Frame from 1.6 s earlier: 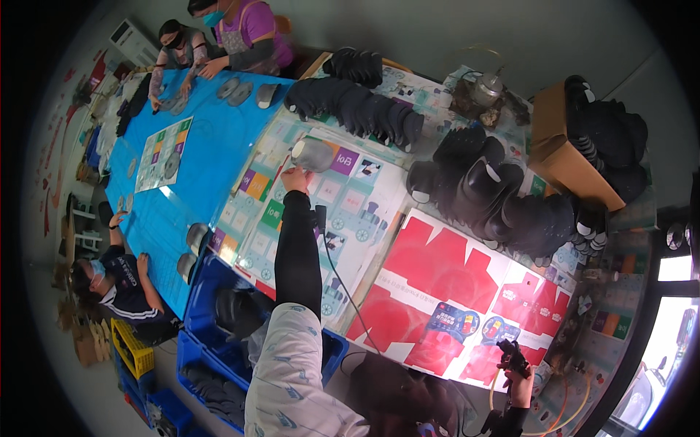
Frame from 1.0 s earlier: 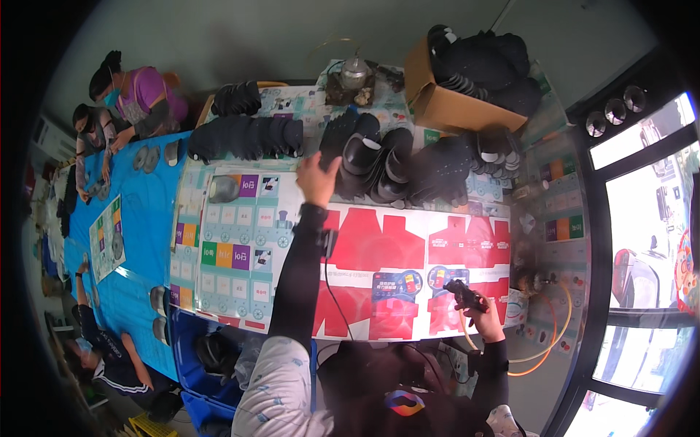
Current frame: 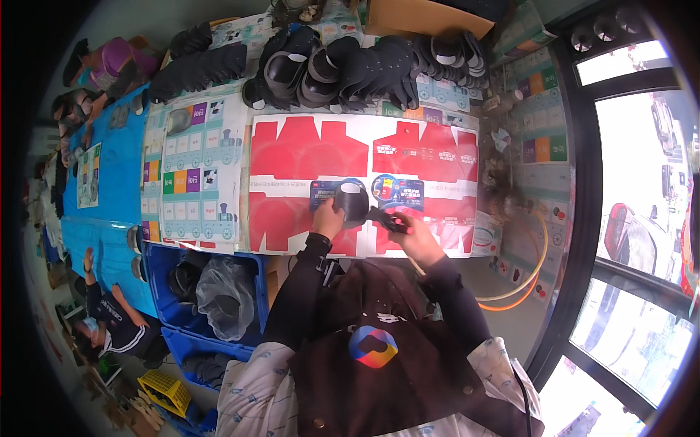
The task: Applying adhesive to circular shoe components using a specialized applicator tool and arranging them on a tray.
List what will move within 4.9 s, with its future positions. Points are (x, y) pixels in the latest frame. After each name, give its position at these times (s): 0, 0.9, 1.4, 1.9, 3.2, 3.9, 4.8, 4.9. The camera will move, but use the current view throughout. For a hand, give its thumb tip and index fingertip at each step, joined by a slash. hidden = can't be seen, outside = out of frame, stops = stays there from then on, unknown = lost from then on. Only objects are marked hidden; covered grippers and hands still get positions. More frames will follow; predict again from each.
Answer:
black adhesive spray gun with hoses: (386, 220) (383, 219) (385, 212) (385, 219) (378, 227) (372, 200) (378, 214) (376, 211)
left hand: (342, 207)/(334, 202) (343, 201)/(339, 198) (343, 201)/(340, 198) (337, 200)/(335, 200) (342, 196)/(336, 197) (319, 193)/(321, 199) (323, 199)/(324, 202) (325, 200)/(324, 202)
right hand: (394, 233)/(392, 219) (390, 222)/(391, 219) (391, 221)/(390, 218) (389, 226)/(387, 224) (382, 232)/(383, 229) (375, 209)/(375, 205) (378, 219)/(377, 219) (378, 217)/(378, 218)

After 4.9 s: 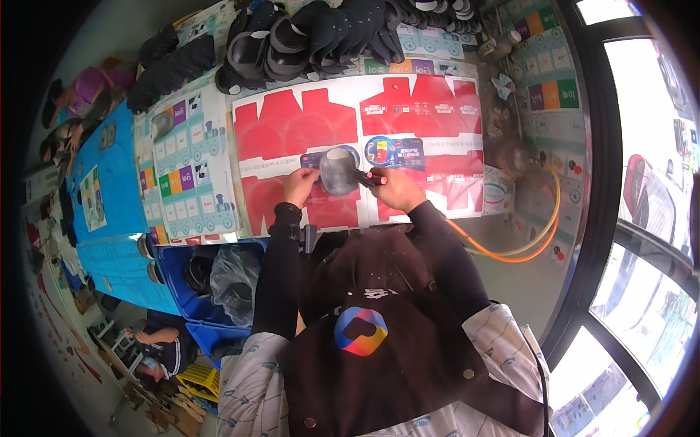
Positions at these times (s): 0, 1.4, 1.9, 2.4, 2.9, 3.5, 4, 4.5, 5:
black adhesive spray gun with hoses: (366, 177) (419, 171) (432, 172) (404, 167) (404, 175) (456, 170) (451, 174) (449, 166) (446, 162)
round dark shoe piece with white patch: (339, 172) (331, 170) (162, 167) (163, 154) stops
round dark shoe piece with white patch: hidden (215, 80) (215, 80) (215, 80) (215, 80) (289, 116) (408, 156) (411, 156) (415, 156)
left hand: (316, 172)/(317, 174) (327, 172)/(323, 175) (171, 178)/(171, 180) (168, 166)/(168, 168) (231, 74)/(216, 75) (278, 132)/(271, 123) (397, 162)/(387, 150) (394, 155)/(388, 153) (408, 156)/(398, 151)
right hand: (369, 184)/(370, 184) (426, 191)/(420, 177) (439, 194)/(431, 178) (407, 188)/(398, 165) (407, 198)/(401, 180) (456, 188)/(453, 174) (460, 186)/(456, 177) (457, 173)/(452, 170) (454, 167)/(452, 167)

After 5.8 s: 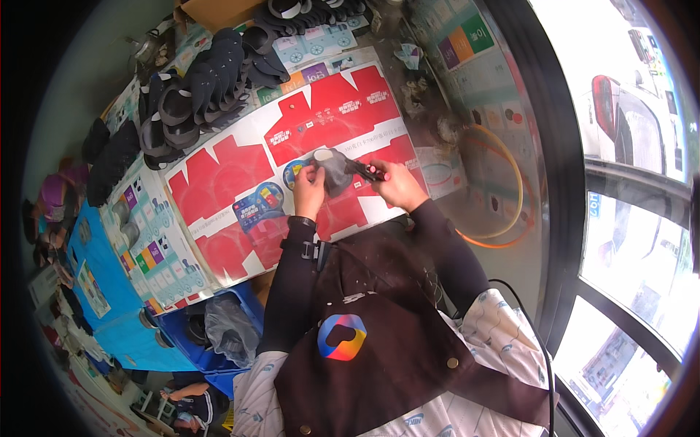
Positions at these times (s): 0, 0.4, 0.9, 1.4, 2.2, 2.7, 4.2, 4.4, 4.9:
black adhesive spray gun with hoses: (367, 172) (366, 185) (373, 185) (368, 188) (349, 159) (352, 170) (392, 171) (393, 176) (317, 172)
round dark shoe piece with white patch: (332, 172) (335, 171) (338, 169) (331, 170) (328, 171) (327, 172) (321, 174) (221, 189) (141, 258)
left hand: (324, 167)/(319, 167) (319, 169)/(317, 167) (329, 168)/(322, 166) (319, 170)/(313, 172) (299, 174)/(305, 174) (287, 174)/(292, 177) (309, 178)/(304, 181) (224, 194)/(226, 194) (149, 267)/(149, 267)
right hand: (375, 178)/(373, 176) (374, 185)/(370, 182) (381, 190)/(377, 183) (370, 195)/(368, 189) (355, 169)/(351, 164) (354, 179)/(350, 173) (392, 185)/(389, 164) (406, 193)/(397, 177) (328, 190)/(318, 175)

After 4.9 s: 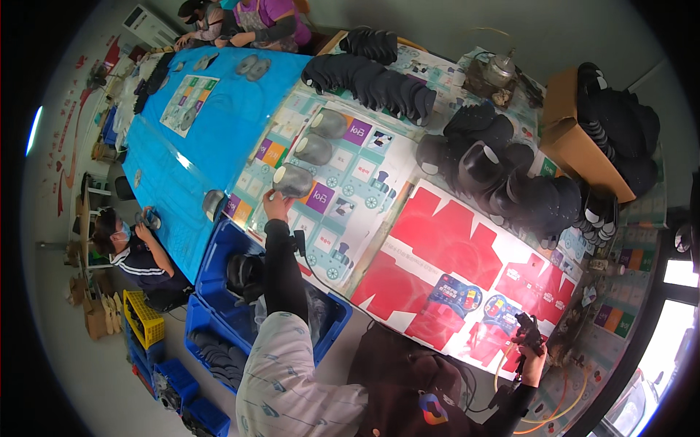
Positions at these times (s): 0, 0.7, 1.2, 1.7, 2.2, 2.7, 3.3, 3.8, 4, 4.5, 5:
black adhesive spray gun with hoses: (528, 333) (521, 341) (533, 384) (547, 345) (548, 342) (537, 365) (523, 361) stops
round dark shoe piece with white patch: (432, 155) (432, 155) (468, 155) (506, 327) (516, 326) (486, 312) (489, 324) (488, 321) (491, 324) stops
left hand: (280, 189)/(275, 187) (338, 161)/(332, 159) (465, 167)/(461, 158) (517, 333)/(513, 324) (524, 334)/(521, 323) (491, 319)/(486, 312) (497, 321)/(492, 316) (496, 320)/(491, 316) (499, 322)/(495, 318) (503, 326)/(499, 321) (503, 328)/(500, 322)
right hand: (524, 349)/(525, 334) (513, 364)/(520, 344) (524, 395)/(532, 380) (544, 347)/(541, 340) (543, 347)/(543, 342) (533, 376)/(533, 366) (522, 369)/(522, 364) (528, 366)/(526, 363) (527, 367)/(525, 364) stops

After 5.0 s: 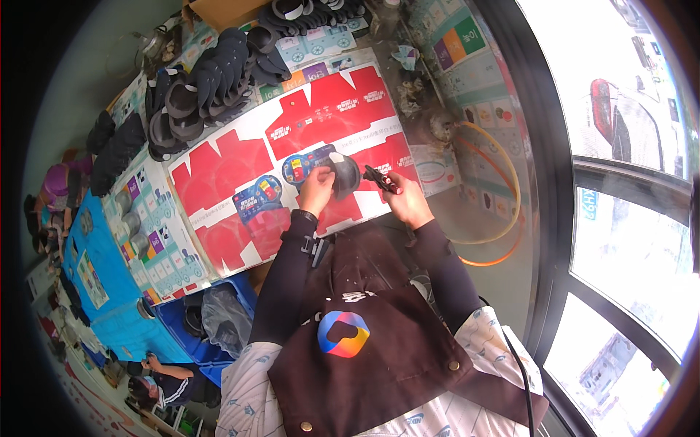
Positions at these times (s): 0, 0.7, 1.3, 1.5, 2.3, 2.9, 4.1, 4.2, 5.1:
black adhesive spray gun with hoses: (381, 179) (375, 194) (375, 188) (366, 199) (375, 182) (354, 167) (357, 177) (357, 175) (404, 159)
round dark shoe piece with white patch: (343, 175) (342, 176) (340, 175) (338, 176) (343, 175) (337, 174) (334, 175) (334, 175) (328, 176)
left hand: (332, 174)/(329, 171) (327, 172)/(326, 170) (320, 172)/(321, 172) (319, 173)/(320, 173) (333, 175)/(324, 173) (311, 176)/(313, 177) (288, 184)/(291, 182) (290, 185)/(293, 182) (319, 181)/(314, 184)
right hand: (388, 190)/(386, 185) (383, 198)/(383, 194) (377, 194)/(377, 193) (374, 203)/(372, 199) (383, 189)/(382, 189) (360, 178)/(357, 175) (360, 190)/(360, 184) (359, 182)/(360, 176) (399, 173)/(394, 156)

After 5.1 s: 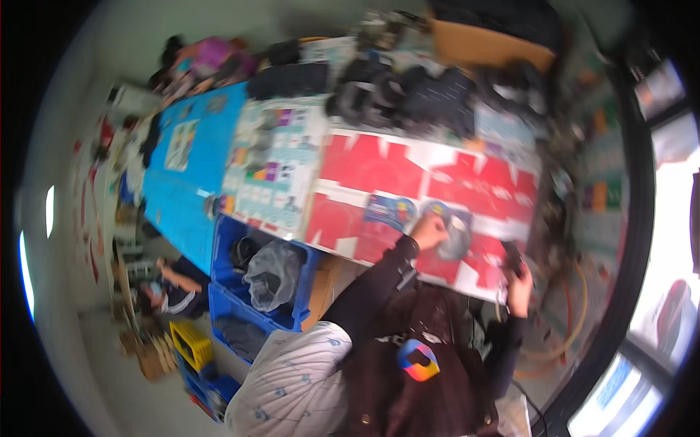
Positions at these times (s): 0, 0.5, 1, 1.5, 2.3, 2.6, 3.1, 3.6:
black adhesive spray gun with hoses: (513, 258) (460, 239) (427, 233) (430, 253) (475, 211) (489, 219) (491, 269) (447, 239)
round dark shoe piece with white patch: (451, 234) (249, 192) (247, 187) (240, 187) stops
round dark shoe piece with white patch: hidden (329, 108) (329, 108) (325, 106) (444, 238) (444, 241) (401, 246) (412, 214)
left hand: (437, 231)/(431, 232) (246, 206)/(242, 201) (244, 200)/(245, 197) (331, 106)/(318, 101) (437, 233)/(434, 225) (444, 239)/(436, 227) (398, 247)/(396, 244) (405, 215)/(397, 212)
right hand: (503, 266)/(507, 250) (459, 251)/(458, 236) (421, 247)/(424, 232) (424, 271)/(428, 252) (465, 213)/(467, 209) (479, 225)/(488, 221) (486, 281)/(488, 273) (450, 251)/(451, 243)

